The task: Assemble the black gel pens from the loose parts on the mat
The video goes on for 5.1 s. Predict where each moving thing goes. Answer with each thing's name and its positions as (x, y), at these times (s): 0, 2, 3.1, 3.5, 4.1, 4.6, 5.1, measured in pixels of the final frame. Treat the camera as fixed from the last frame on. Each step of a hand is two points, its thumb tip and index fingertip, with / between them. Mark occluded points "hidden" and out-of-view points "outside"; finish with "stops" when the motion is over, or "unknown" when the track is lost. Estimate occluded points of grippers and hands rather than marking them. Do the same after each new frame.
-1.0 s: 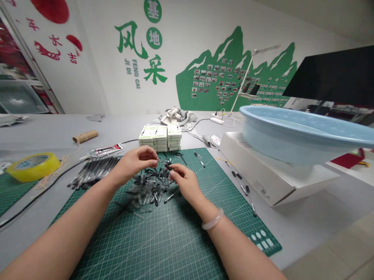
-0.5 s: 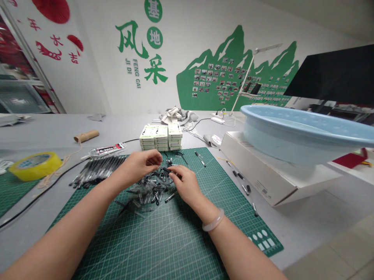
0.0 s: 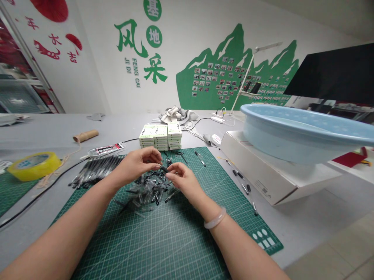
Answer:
clear gel pen with black grip: (172, 195) (172, 195) (182, 187) (181, 182) (180, 180) (180, 172) (175, 167)
thin pen ink refill: hidden hidden hidden hidden hidden (168, 169) (163, 161)
left hand: (161, 167)/(160, 162) (105, 156)/(100, 159) (140, 166)/(140, 166) (144, 169)/(142, 171) (142, 169)/(141, 172) (172, 181)/(170, 182) (161, 154)/(163, 156)
right hand: (167, 174)/(168, 173) (191, 167)/(186, 161) (184, 178)/(183, 176) (178, 171)/(182, 165) (177, 172)/(178, 169) (172, 170)/(173, 171) (171, 170)/(166, 169)

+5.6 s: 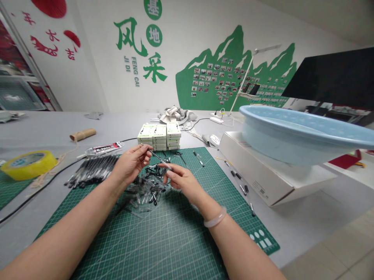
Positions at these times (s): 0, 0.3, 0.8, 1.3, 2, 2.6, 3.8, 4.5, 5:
clear gel pen with black grip: (169, 170) (168, 172) (173, 169) (173, 169) (170, 169) (170, 169) (169, 168) (168, 167) (117, 144)
left hand: (149, 147)/(152, 149) (153, 149)/(156, 151) (150, 164)/(154, 165) (154, 160)/(156, 159) (169, 163)/(170, 161) (168, 163)/(169, 162) (165, 161)/(166, 159) (165, 161)/(167, 159) (125, 142)/(125, 145)
right hand: (168, 172)/(160, 165) (166, 174)/(158, 169) (172, 166)/(164, 168) (171, 167)/(165, 169) (168, 171)/(171, 171) (171, 167)/(168, 174) (170, 169)/(167, 175) (169, 169)/(166, 175) (173, 165)/(172, 167)

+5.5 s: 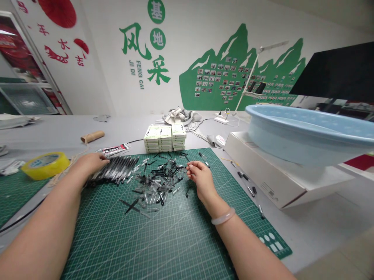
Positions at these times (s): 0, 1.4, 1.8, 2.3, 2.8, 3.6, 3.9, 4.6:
clear gel pen with black grip: (205, 159) (205, 159) (205, 159) (205, 160) (202, 162) (194, 169) (178, 169) (167, 166)
thin pen ink refill: hidden hidden hidden hidden hidden hidden (166, 163) (160, 156)
right hand: (189, 166)/(189, 165) (196, 170)/(193, 168) (201, 168)/(196, 167) (209, 165)/(207, 158) (209, 168)/(206, 167) (201, 170)/(200, 170) (183, 173)/(184, 175) (173, 171)/(167, 174)

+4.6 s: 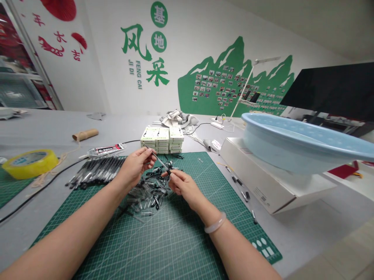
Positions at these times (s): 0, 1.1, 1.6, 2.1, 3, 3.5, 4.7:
clear gel pen with black grip: (171, 170) (179, 172) (179, 173) (179, 173) (173, 173) (170, 176) (169, 177)
left hand: (154, 150)/(156, 154) (154, 170)/(156, 170) (150, 181)/(153, 183) (148, 179)/(152, 180) (161, 165)/(162, 164) (164, 170)/(164, 169) (163, 170)/(164, 170)
right hand: (171, 174)/(164, 177) (177, 171)/(173, 171) (177, 172)/(173, 171) (177, 172)/(173, 172) (172, 177)/(167, 176) (169, 181)/(172, 178) (171, 177)/(168, 183)

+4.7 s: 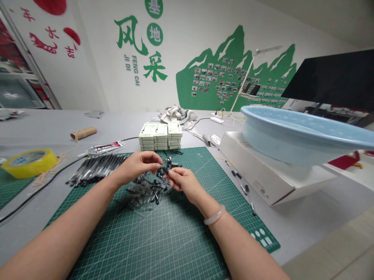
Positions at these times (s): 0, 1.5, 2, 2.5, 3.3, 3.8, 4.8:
clear gel pen with black grip: (167, 172) (175, 166) hidden hidden hidden hidden hidden
left hand: (161, 166)/(162, 165) (172, 175)/(173, 176) (103, 158)/(93, 160) unknown
right hand: (169, 172)/(166, 178) (178, 165)/(176, 162) (179, 166)/(176, 164) (190, 163)/(187, 160) (179, 174)/(174, 164) (178, 173)/(174, 169) (186, 159)/(184, 166)

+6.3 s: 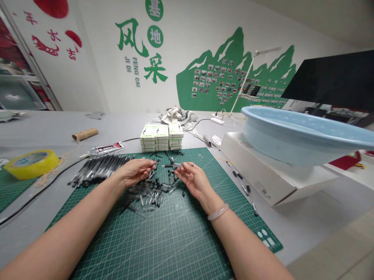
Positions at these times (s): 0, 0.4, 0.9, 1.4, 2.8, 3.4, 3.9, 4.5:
clear gel pen with black grip: (174, 166) (177, 167) (176, 167) (173, 171) (185, 166) (191, 163) (190, 162) (193, 161)
thin pen ink refill: (151, 164) (149, 150) (149, 151) (163, 158) hidden hidden hidden hidden
left hand: (156, 164)/(155, 164) (145, 149)/(146, 148) (148, 148)/(147, 148) (163, 158)/(165, 156) (130, 188)/(130, 185) (164, 160)/(166, 160) (172, 157)/(174, 158) (177, 156)/(179, 158)
right hand: (184, 164)/(186, 166) (182, 166)/(184, 167) (182, 165)/(184, 167) (175, 174)/(173, 171) (185, 163)/(181, 159) (189, 162)/(188, 163) stops

